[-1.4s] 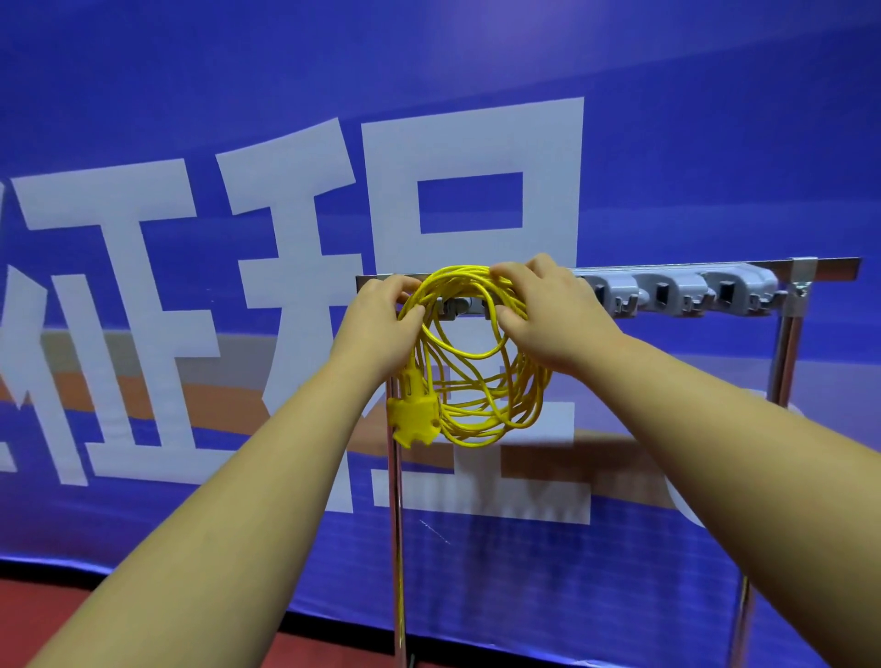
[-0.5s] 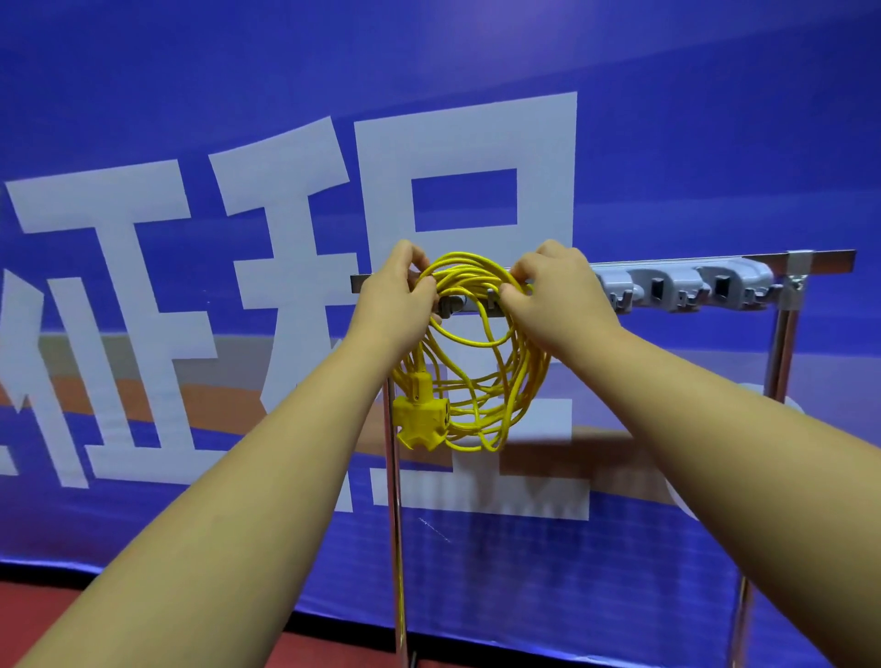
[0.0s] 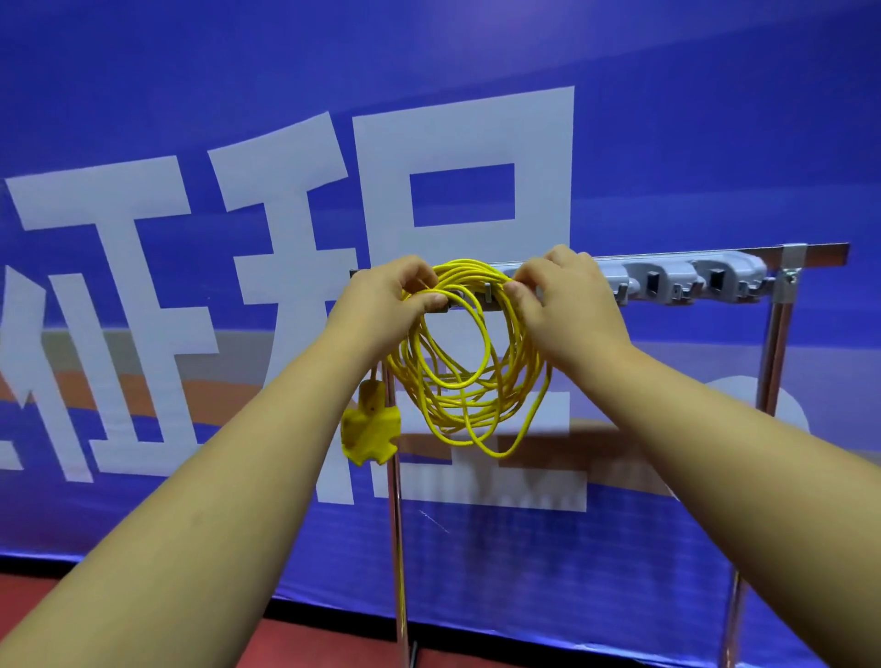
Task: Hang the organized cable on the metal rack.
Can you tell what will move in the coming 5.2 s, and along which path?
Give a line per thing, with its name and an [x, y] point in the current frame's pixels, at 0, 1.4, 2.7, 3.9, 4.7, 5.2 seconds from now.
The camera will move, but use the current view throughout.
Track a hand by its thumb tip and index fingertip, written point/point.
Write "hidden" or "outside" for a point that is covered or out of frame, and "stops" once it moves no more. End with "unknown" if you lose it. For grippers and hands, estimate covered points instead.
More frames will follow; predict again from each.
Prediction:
left hand: [444, 291]/[437, 284] [407, 302]/[420, 303] [445, 262]/[422, 249] [413, 265]/[424, 258] [411, 284]/[411, 271] [412, 268]/[428, 266]
right hand: [511, 280]/[519, 286] [494, 282]/[485, 293] [453, 246]/[457, 226] [485, 254]/[476, 274] [475, 256]/[469, 253] [501, 256]/[494, 266]

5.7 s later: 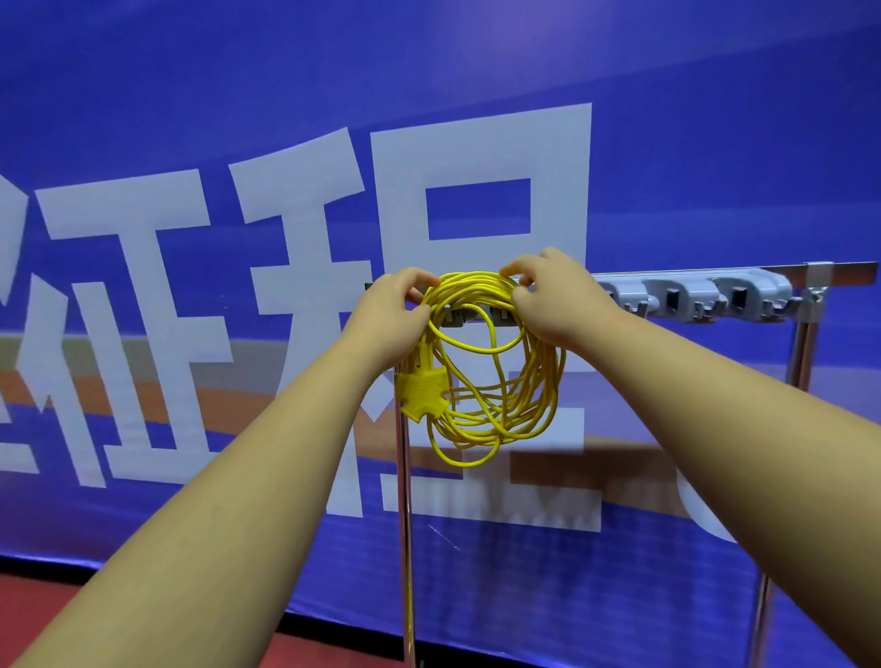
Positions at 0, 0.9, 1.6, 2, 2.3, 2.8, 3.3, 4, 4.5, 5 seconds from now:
coiled yellow extension cord with socket: [486, 364] [482, 367] [466, 364] [476, 366] [478, 366] [485, 379] [481, 372] [480, 378] [485, 390] [484, 369]
left hand: [425, 303]/[437, 279] [429, 343]/[422, 320] [449, 272]/[449, 277] [428, 272]/[426, 269] [436, 280]/[459, 263] [492, 317]/[488, 311] [467, 251]/[466, 274] [493, 514]/[443, 518] [488, 343]/[514, 258] [380, 198]/[365, 218]
right hand: [519, 282]/[502, 268] [506, 313]/[512, 287] [450, 378]/[486, 379] [491, 334]/[519, 322] [493, 297]/[514, 320] [490, 258]/[500, 307] [500, 305]/[509, 304] [549, 307]/[539, 303] [527, 326]/[522, 336] [568, 312]/[555, 325]

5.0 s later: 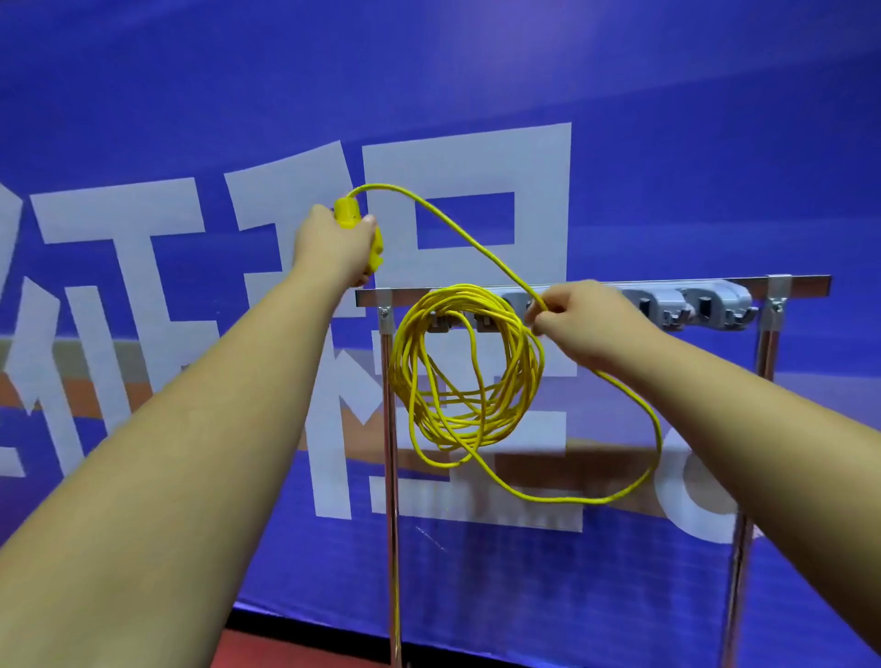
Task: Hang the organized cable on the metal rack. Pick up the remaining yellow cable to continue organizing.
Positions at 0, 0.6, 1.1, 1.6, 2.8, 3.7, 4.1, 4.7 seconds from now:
coiled yellow extension cord with socket: [467, 372] [464, 370] [459, 375] [458, 374] hidden hidden hidden [471, 438]
left hand: [370, 210]/[355, 228] [345, 404]/[336, 398] [426, 486]/[415, 488] [396, 466]/[389, 455] outside outside outside outside
right hand: [544, 319]/[532, 331] [469, 254]/[473, 251] [456, 275]/[445, 276] [503, 389]/[487, 385] outside outside outside outside

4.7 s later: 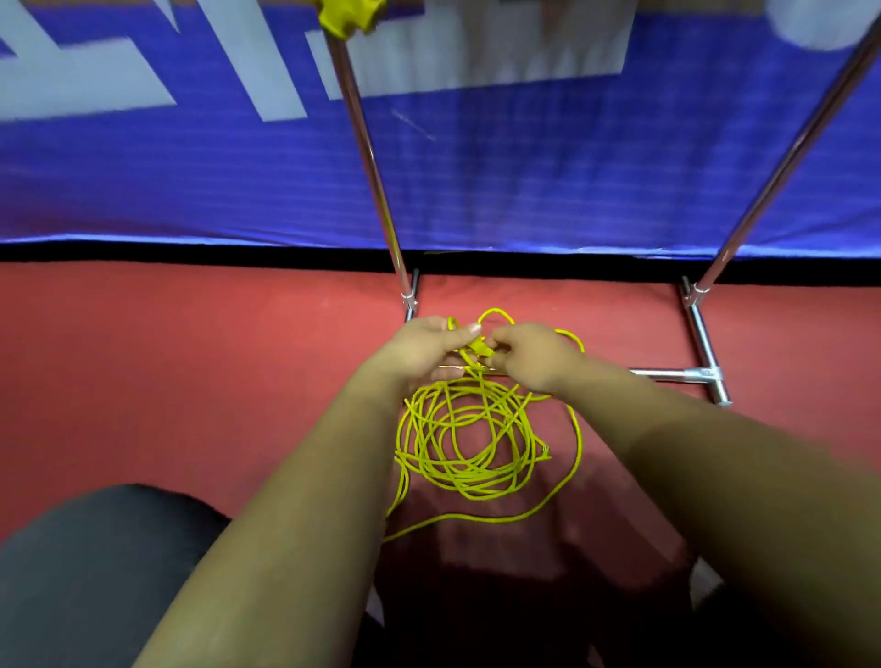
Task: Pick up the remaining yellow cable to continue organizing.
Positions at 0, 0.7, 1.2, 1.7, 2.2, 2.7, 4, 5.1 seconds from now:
loose yellow extension cord with plug: [471, 427] [494, 452] [486, 445] [495, 440] [496, 430] [498, 429] stops
left hand: [480, 328]/[475, 338] [470, 166]/[485, 165] [492, 228]/[498, 229] [523, 211]/[529, 209] [479, 232]/[483, 232] [438, 266]/[442, 273] [476, 266]/[474, 260] [482, 198]/[493, 205]
right hand: [491, 362]/[491, 361] [533, 268]/[534, 275] [539, 231]/[532, 242] [566, 210]/[564, 233] [657, 95]/[609, 121] [864, 19]/[810, 23] [592, 206]/[586, 228] [606, 236]/[589, 253]

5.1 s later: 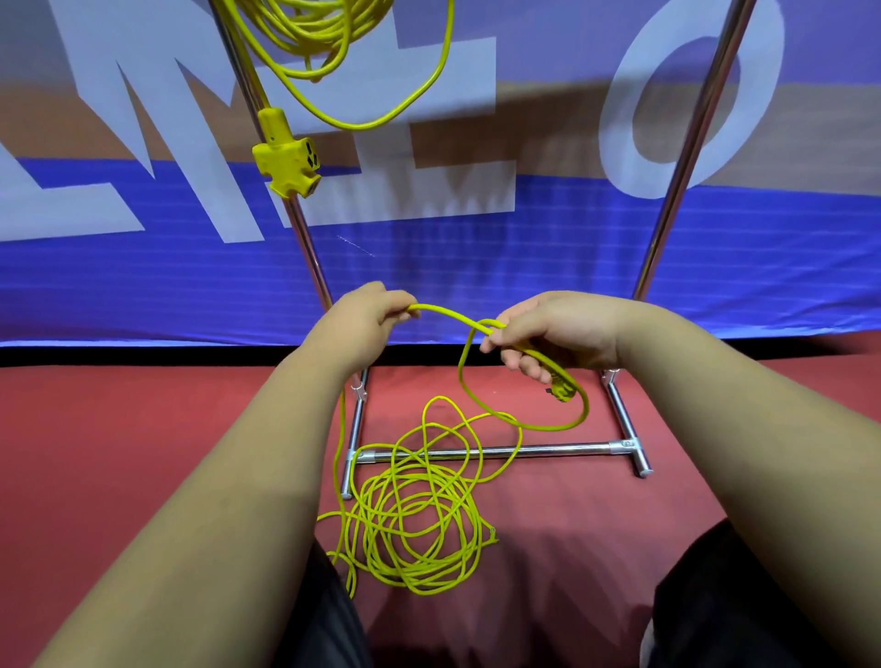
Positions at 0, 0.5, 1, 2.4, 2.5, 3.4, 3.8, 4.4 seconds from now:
left hand: [404, 312]/[414, 316] [386, 328]/[393, 322] [357, 377]/[337, 400] [387, 335]/[406, 336] [413, 332]/[435, 319] [452, 353]/[444, 322] [429, 322]/[458, 292] [430, 320]/[449, 307]
right hand: [494, 341]/[484, 354] [496, 292]/[490, 308] [600, 233]/[584, 238] [471, 329]/[481, 353] [466, 321]/[478, 349] [479, 315]/[480, 330] [489, 291]/[485, 318] [479, 333]/[481, 356]

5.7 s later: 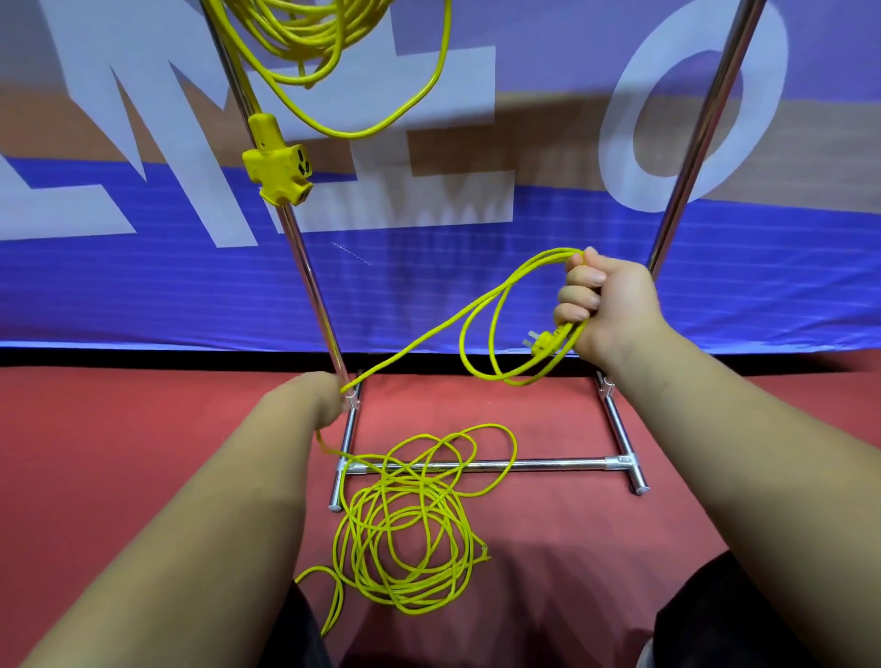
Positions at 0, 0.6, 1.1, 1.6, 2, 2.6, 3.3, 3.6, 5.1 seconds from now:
left hand: [341, 403]/[333, 411] [439, 371]/[429, 364] [436, 373]/[423, 360] [399, 318]/[396, 320] [445, 339]/[438, 333] [393, 359]/[383, 364] [372, 353]/[378, 362] [355, 349]/[357, 356] [405, 337]/[413, 335]
right hand: [581, 256]/[574, 262] [534, 282]/[529, 301] [459, 362]/[473, 372] [499, 315]/[497, 329] [463, 320]/[471, 352] [503, 308]/[503, 325] [508, 289]/[511, 302] [549, 263]/[545, 274] [498, 306]/[513, 308]

